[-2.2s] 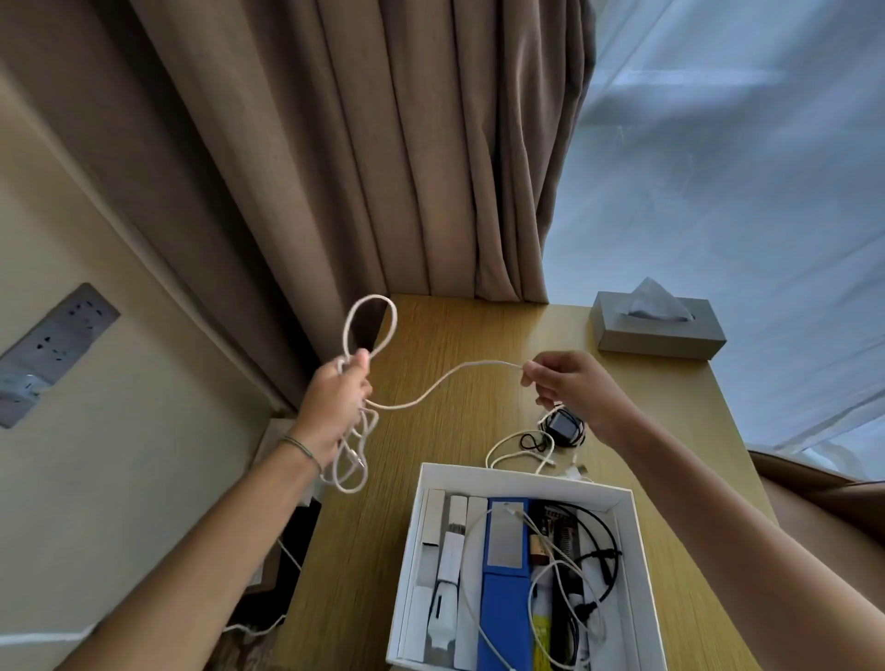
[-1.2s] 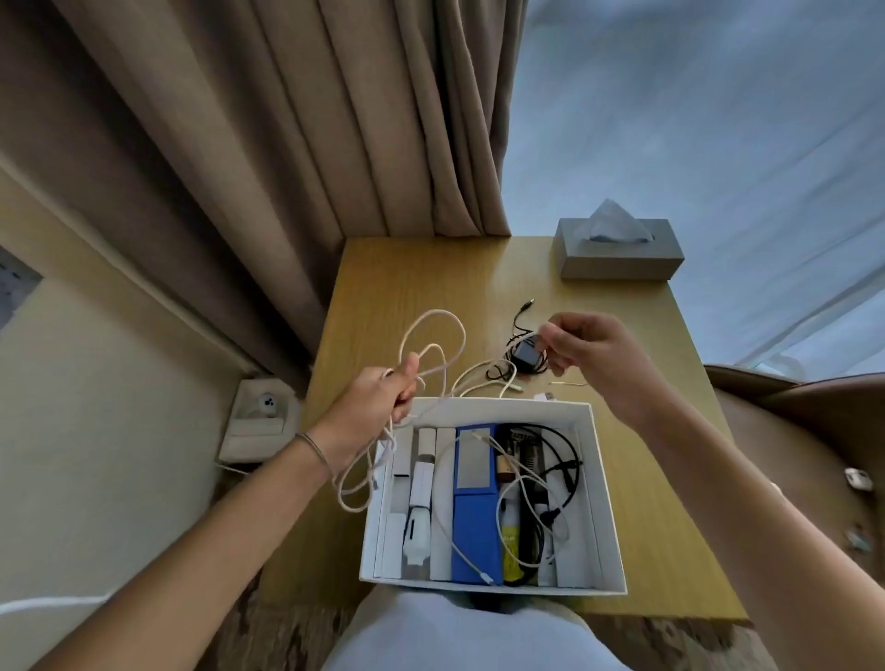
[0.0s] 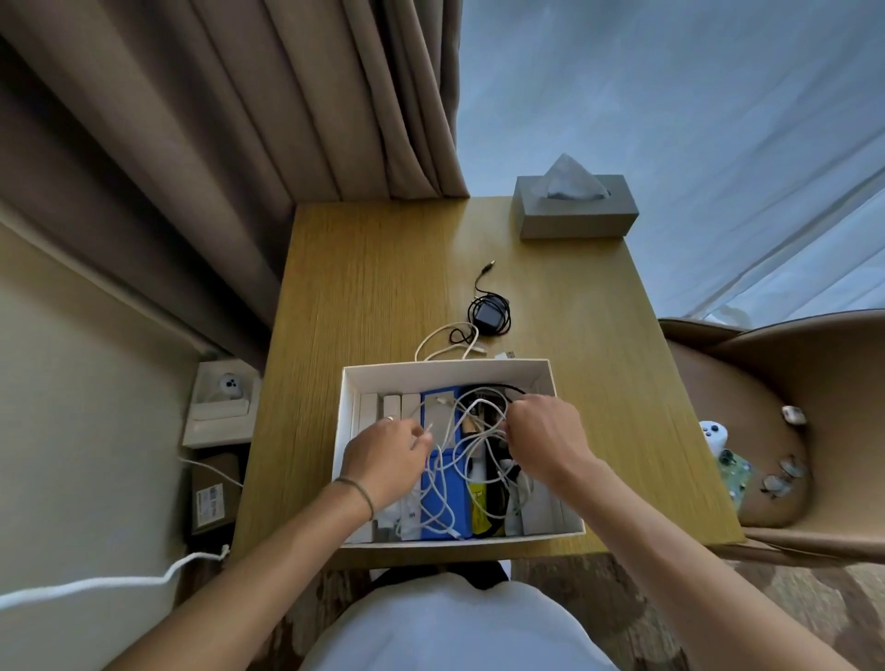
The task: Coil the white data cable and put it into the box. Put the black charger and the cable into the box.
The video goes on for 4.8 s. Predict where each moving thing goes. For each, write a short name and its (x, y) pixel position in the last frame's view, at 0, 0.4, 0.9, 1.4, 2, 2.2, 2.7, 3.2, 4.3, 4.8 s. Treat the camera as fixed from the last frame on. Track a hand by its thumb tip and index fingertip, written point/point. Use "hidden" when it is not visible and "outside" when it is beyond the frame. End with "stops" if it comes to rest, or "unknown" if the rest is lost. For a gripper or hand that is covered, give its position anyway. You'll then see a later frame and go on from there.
short white cable: (448, 343) (448, 343) (448, 343) (460, 345) (458, 308) (470, 295) (467, 291) (429, 418) (457, 472) (457, 472)
left hand: (426, 425)/(423, 441) (440, 371)/(452, 370) (444, 345)/(425, 356) (468, 376)/(429, 337) (447, 308)/(459, 316) (469, 263)/(476, 295) (463, 262)/(469, 281) (373, 327)/(386, 340) (426, 338)/(431, 346) (426, 383)/(422, 367)
right hand: (519, 421)/(521, 437) (526, 350)/(508, 362) (514, 327)/(503, 339) (500, 352)/(476, 359) (529, 312)/(510, 306) (503, 288)/(514, 245) (459, 322)/(465, 219) (446, 405)/(429, 398) (464, 301)/(455, 297) (489, 301)/(476, 291)

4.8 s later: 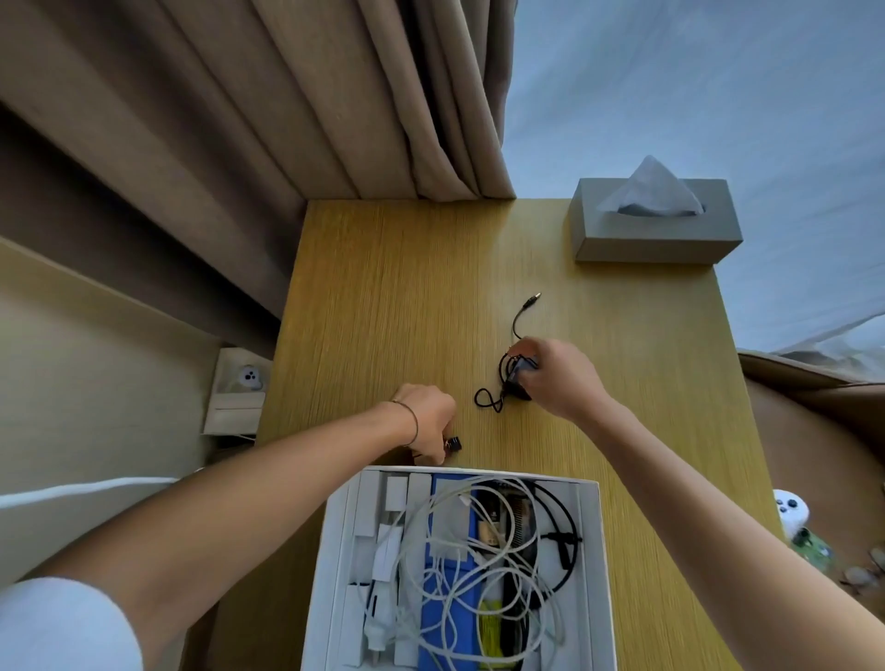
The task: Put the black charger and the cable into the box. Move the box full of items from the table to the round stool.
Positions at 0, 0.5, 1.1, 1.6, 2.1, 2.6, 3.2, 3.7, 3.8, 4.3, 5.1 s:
short white cable: (470, 570) (470, 570) (470, 570) (470, 570) (470, 570) (470, 570) (470, 570) (476, 566) (477, 568) (516, 571) outside
black charger with cord: (520, 376) (514, 373) (509, 367) (514, 410) (502, 594) (494, 579) (511, 598) (516, 586) (518, 586) (569, 599) outside
small brown bottle: (442, 447) (446, 379) (427, 430) (425, 543) (427, 545) (418, 567) (403, 585) (412, 565) (415, 566) (464, 557) outside
white cardboard box: (463, 574) (463, 574) (463, 574) (463, 574) (463, 574) (463, 574) (463, 574) (461, 582) (464, 583) (507, 578) outside
left hand: (440, 459)/(438, 433) (461, 372)/(453, 366) (443, 418)/(439, 408) (438, 539)/(438, 509) (451, 549)/(428, 523) (417, 567)/(425, 544) (329, 557)/(314, 572) (330, 556)/(306, 612) (331, 558)/(306, 613) (370, 523)/(342, 575) outside
right hand: (526, 370)/(511, 350) (520, 395)/(512, 339) (505, 392)/(513, 355) (502, 463)/(501, 363) (495, 658)/(467, 535) (502, 624)/(483, 526) (570, 578)/(600, 623) (600, 583)/(621, 644) (608, 581)/(627, 641) (676, 617)/outside outside

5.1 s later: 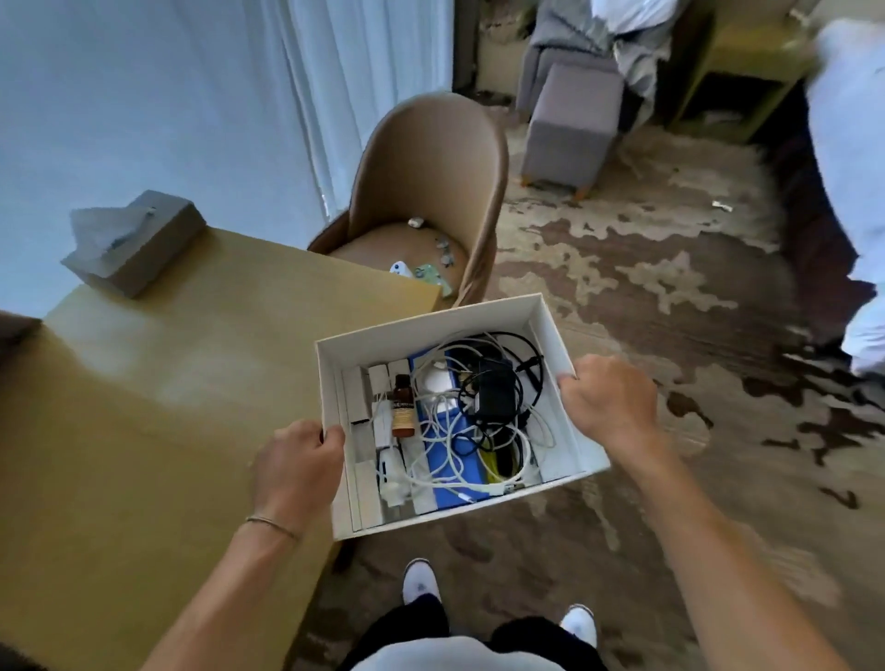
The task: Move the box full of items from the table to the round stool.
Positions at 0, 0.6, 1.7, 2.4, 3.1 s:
short white cable: (462, 432) (876, 650) outside outside outside
black charger with cord: (495, 392) outside outside hidden outside
small brown bottle: (402, 407) outside outside outside outside
white cardboard box: (455, 415) outside outside hidden outside
left hand: (327, 428)/(313, 467) (778, 555)/(757, 592) outside outside outside
right hand: (569, 371)/(587, 397) outside unknown

